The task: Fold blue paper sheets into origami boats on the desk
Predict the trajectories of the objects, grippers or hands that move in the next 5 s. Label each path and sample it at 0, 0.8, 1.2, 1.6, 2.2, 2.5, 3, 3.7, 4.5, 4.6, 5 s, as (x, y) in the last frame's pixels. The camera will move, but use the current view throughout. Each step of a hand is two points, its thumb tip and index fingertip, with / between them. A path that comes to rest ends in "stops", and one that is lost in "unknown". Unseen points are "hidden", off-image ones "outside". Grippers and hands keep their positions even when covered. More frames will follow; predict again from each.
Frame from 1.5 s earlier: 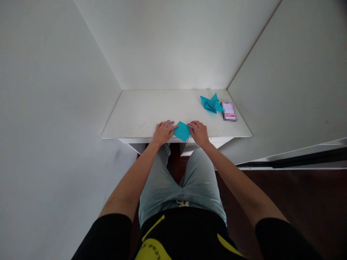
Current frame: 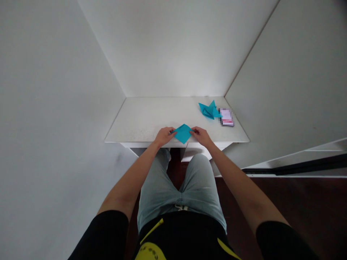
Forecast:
blue origami paper sheet: (183, 133) (180, 138) (183, 138) (183, 134) (180, 125) stops
left hand: (176, 132)/(176, 133) (175, 141)/(178, 138) (176, 142)/(178, 137) (176, 138)/(176, 138) (176, 129)/(175, 129) stops
right hand: (189, 130)/(190, 131) (179, 139)/(178, 131) (185, 144)/(186, 133) (193, 135)/(193, 129) (182, 130)/(181, 129) stops

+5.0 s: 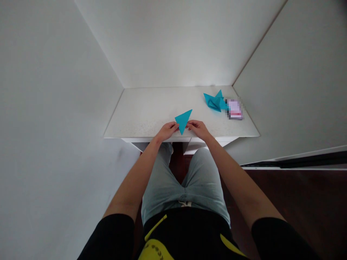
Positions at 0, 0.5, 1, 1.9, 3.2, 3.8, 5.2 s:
blue origami paper sheet: (183, 120) (184, 122) (181, 126) (180, 127) (182, 126) (182, 119) (179, 125)
left hand: (180, 125)/(178, 130) (185, 130)/(178, 116) (178, 127)/(179, 119) (180, 124)/(176, 121) (180, 119)/(179, 123) (168, 115)/(167, 120) (186, 139)/(183, 126)
right hand: (186, 125)/(185, 126) (186, 128)/(186, 125) (186, 125)/(183, 122) (181, 130)/(182, 129) (186, 121)/(189, 125) (194, 116)/(197, 119) (186, 126)/(182, 120)

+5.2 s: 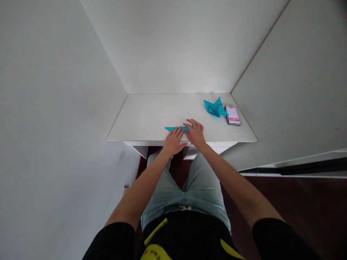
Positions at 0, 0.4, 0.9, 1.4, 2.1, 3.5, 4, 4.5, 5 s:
blue origami paper sheet: (179, 129) (181, 129) (181, 129) (181, 130) (178, 130) (210, 110) (207, 110) (173, 104) (180, 102)
left hand: (186, 143)/(184, 130) (182, 143)/(179, 129) (171, 131)/(169, 125) (174, 134)/(165, 121) (174, 133)/(166, 121) (173, 133)/(165, 122) (173, 132)/(166, 122) (163, 110)/(154, 103) (181, 106)/(180, 101)
right hand: (187, 131)/(183, 124) (181, 141)/(182, 129) (190, 134)/(192, 124) (192, 134)/(192, 128) (189, 135)/(189, 135) (215, 116)/(217, 113) (207, 118)/(206, 118) (181, 105)/(179, 102) (184, 103)/(185, 99)

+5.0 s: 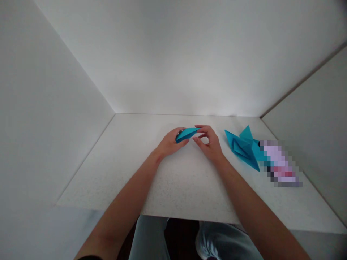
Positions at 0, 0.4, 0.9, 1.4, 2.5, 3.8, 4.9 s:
blue origami paper sheet: (187, 134) (189, 134) (190, 136) (188, 138) (196, 140) (199, 133) (195, 138)
left hand: (188, 140)/(187, 130) (184, 140)/(187, 129) (182, 137)/(185, 133) (184, 133)/(186, 133) (191, 145)/(191, 126) (187, 136)/(188, 132) (186, 130)/(182, 142)
right hand: (194, 138)/(196, 131) (191, 141)/(192, 129) (197, 136)/(194, 131) (198, 133)/(199, 124) (198, 131)/(195, 134) (219, 124)/(217, 135) (205, 125)/(204, 125)

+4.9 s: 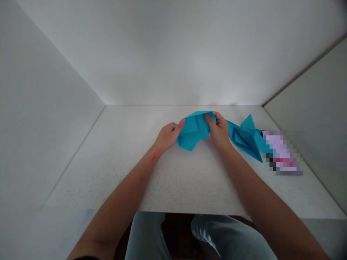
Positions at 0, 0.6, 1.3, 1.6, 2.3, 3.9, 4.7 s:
blue origami paper sheet: (195, 129) (197, 143) (193, 146) (194, 146) (187, 138) (183, 117) (189, 121)
left hand: (185, 121)/(180, 134) (187, 129)/(190, 126) (187, 130)/(189, 130) (189, 132)/(188, 130) (164, 115)/(166, 119) unknown
right hand: (205, 115)/(204, 115) (194, 126)/(195, 120) (192, 129)/(191, 129) (191, 128)/(190, 127) (195, 122)/(200, 110) (202, 118)/(194, 115) (214, 110)/(212, 111)

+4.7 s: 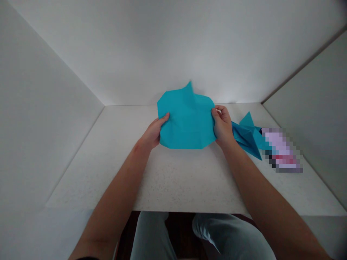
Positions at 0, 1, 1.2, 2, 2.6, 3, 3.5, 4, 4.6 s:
blue origami paper sheet: (187, 120) (186, 147) (187, 149) (183, 151) (184, 148) (137, 149) (126, 152) stops
blue origami boat: (246, 139) (246, 139) (246, 139) (246, 139) (246, 139) (246, 139) (246, 139) (232, 120) (177, 138)
left hand: (170, 111)/(174, 113) (184, 133)/(183, 125) (191, 147)/(191, 130) (197, 168)/(182, 138) (185, 176)/(161, 147) (139, 176)/(110, 162) (238, 128)/(221, 124) (216, 106)/(214, 111) (177, 121)/(177, 125)
right hand: (212, 108)/(211, 109) (201, 120)/(200, 118) (202, 118)/(200, 112) (187, 134)/(182, 124) (188, 132)/(186, 121) (186, 130)/(182, 119) (181, 141)/(178, 135) unknown

